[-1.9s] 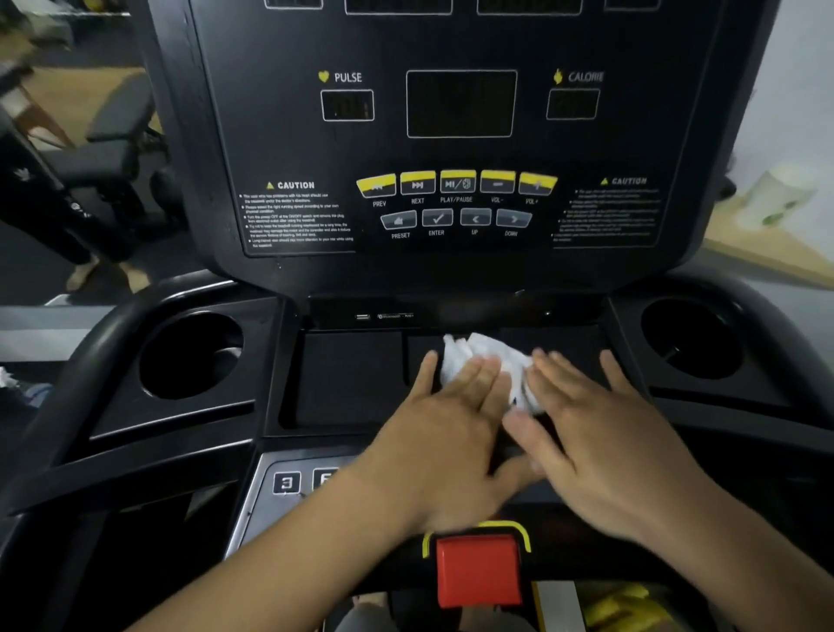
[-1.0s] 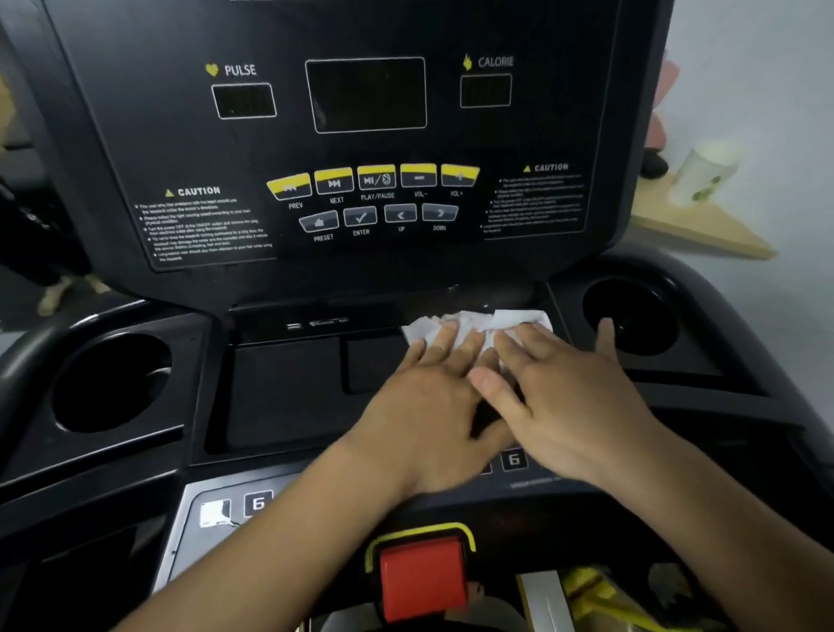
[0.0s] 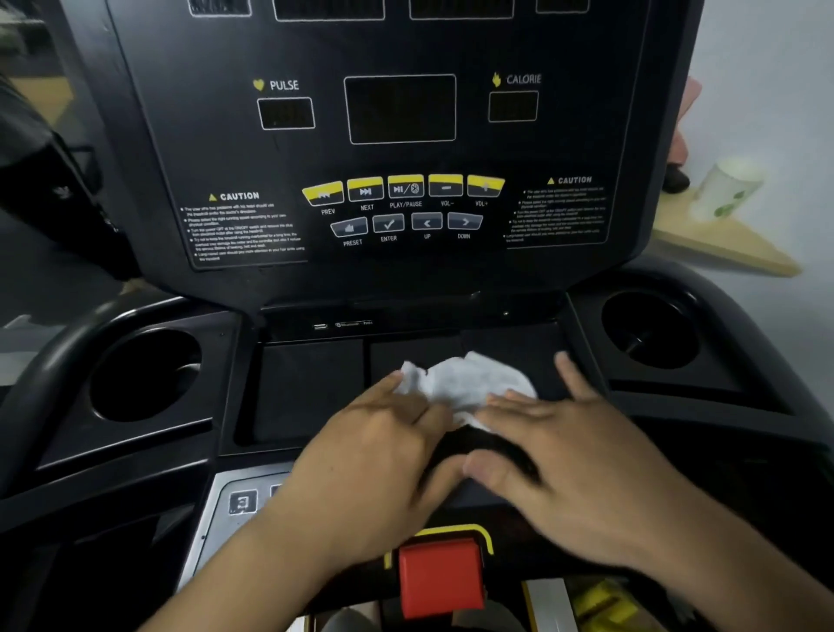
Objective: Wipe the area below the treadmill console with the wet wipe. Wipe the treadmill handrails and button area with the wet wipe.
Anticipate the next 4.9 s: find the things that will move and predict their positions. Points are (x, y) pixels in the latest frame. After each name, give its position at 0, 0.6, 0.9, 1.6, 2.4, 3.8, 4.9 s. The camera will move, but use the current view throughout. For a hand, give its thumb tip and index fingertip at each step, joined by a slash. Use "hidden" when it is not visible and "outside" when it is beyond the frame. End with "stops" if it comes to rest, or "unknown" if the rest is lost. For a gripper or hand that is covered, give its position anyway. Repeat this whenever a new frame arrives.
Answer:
white wet wipe: (467, 384) (296, 396) (482, 374) (407, 415) (417, 401) (217, 467) (230, 507)
left hand: (467, 456)/(437, 434) (297, 502)/(305, 427) (514, 465)/(510, 382) (374, 433)/(384, 424) (374, 367)/(380, 368) (107, 457)/(121, 460) (221, 521)/(208, 442)
right hand: (463, 452)/(454, 405) (243, 503)/(282, 423) (476, 446)/(475, 412) (394, 469)/(385, 426) (369, 294)/(375, 297) (257, 419)/(276, 396) (222, 617)/(212, 474)

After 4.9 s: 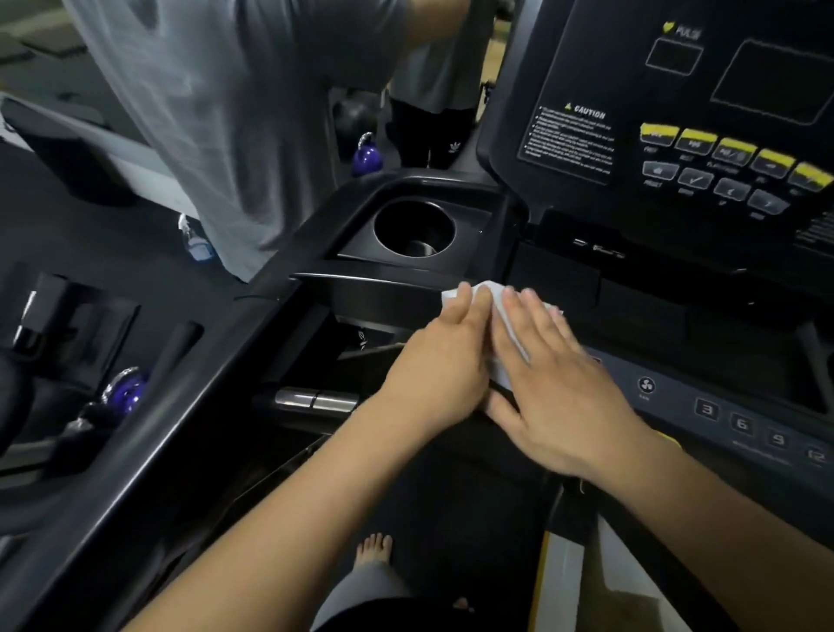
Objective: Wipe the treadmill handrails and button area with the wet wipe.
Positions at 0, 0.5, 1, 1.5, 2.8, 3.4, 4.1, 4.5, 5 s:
white wet wipe: (498, 326) (511, 332) (521, 339) (535, 359) (546, 392) (601, 374) (643, 424) (650, 423) (675, 411)
left hand: (482, 334)/(489, 279) (499, 355)/(513, 287) (506, 372)/(516, 311) (540, 399)/(522, 321) (498, 491)/(519, 377) (577, 458)/(609, 353) (602, 496)/(642, 413) (595, 497)/(643, 408) (642, 452)/(683, 380)
right hand: (481, 387)/(497, 297) (506, 397)/(522, 327) (515, 419)/(533, 342) (525, 452)/(544, 367) (504, 523)/(548, 392) (570, 466)/(625, 360) (605, 526)/(658, 435) (630, 543)/(662, 430) (649, 551)/(688, 422)

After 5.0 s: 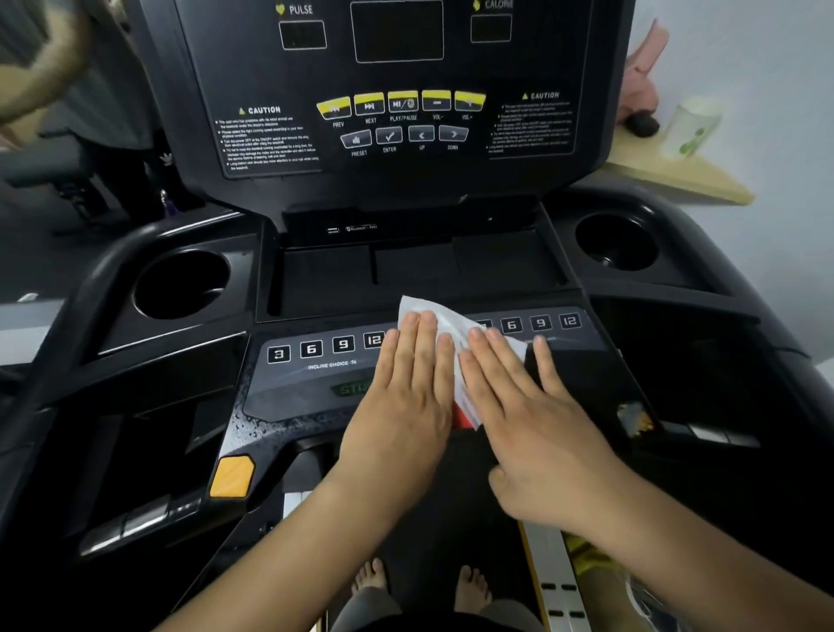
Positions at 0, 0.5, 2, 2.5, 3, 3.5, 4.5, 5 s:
white wet wipe: (453, 345) (511, 332) (559, 361) (560, 361) (579, 346) (602, 351) (446, 318) (335, 355)
left hand: (440, 396)/(436, 320) (494, 404)/(493, 316) (565, 422)/(563, 368) (556, 462)/(572, 379) (586, 474)/(612, 370) (578, 456)/(613, 365) (424, 422)/(431, 327) (338, 505)/(322, 378)
right hand: (494, 468)/(469, 348) (544, 436)/(528, 320) (579, 457)/(579, 394) (579, 458)/(583, 392) (589, 412)/(607, 337) (600, 423)/(621, 348) (459, 428)/(471, 304) (361, 473)/(341, 344)

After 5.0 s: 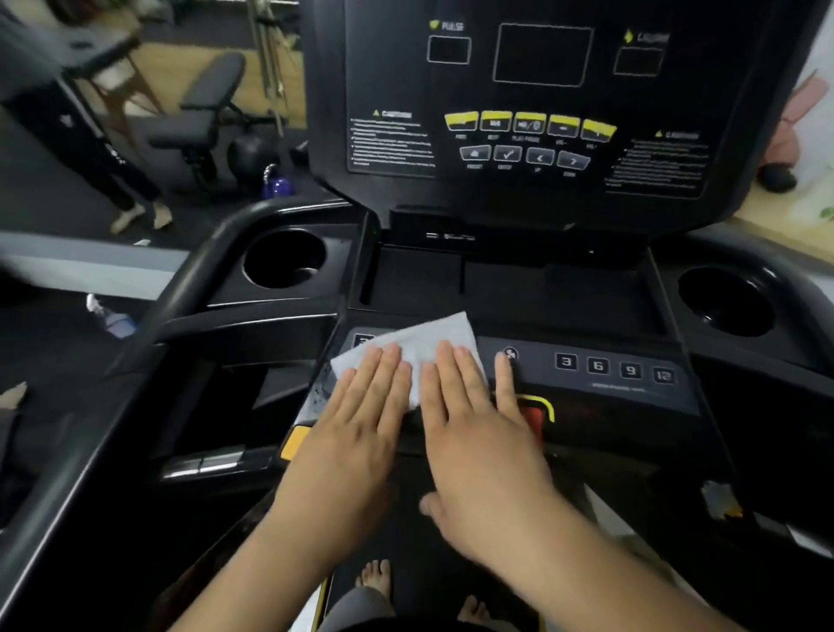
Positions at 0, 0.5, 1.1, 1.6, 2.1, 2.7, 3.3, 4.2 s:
white wet wipe: (414, 354) (345, 387) (409, 345) (414, 359) (364, 339) (370, 323) (410, 365) (720, 412)
left hand: (386, 499)/(396, 374) (347, 502)/(324, 384) (426, 450)/(402, 335) (369, 473)/(385, 362) (362, 428)/(356, 342) (391, 398)/(355, 312) (432, 448)/(390, 347) (672, 494)/(729, 371)
right hand: (417, 475)/(426, 346) (359, 509)/(335, 388) (408, 466)/(421, 336) (410, 435)/(423, 349) (358, 420)/(337, 326) (381, 422)/(356, 315) (412, 478)/(397, 362) (649, 525)/(740, 386)

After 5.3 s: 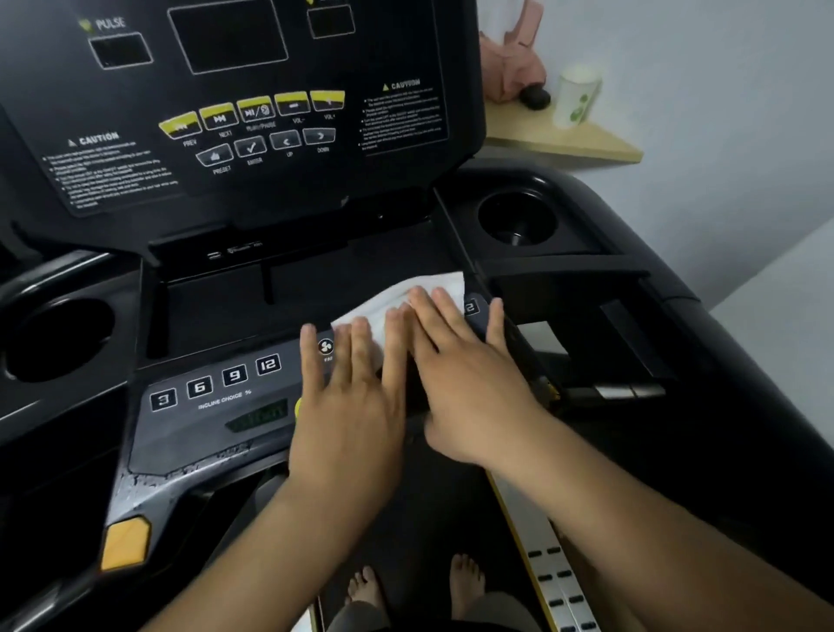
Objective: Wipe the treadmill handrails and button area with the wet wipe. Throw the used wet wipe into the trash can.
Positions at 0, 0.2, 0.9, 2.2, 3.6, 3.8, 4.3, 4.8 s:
white wet wipe: (399, 313) (372, 386) (127, 383) (471, 296) outside outside hidden outside
left hand: (410, 396)/(382, 304) (360, 457)/(333, 393) (205, 473)/(133, 385) (470, 347)/(480, 291) outside outside outside outside
right hand: (423, 400)/(402, 289) (408, 488)/(370, 371) (180, 492)/(99, 379) (474, 362)/(470, 308) outside outside unknown

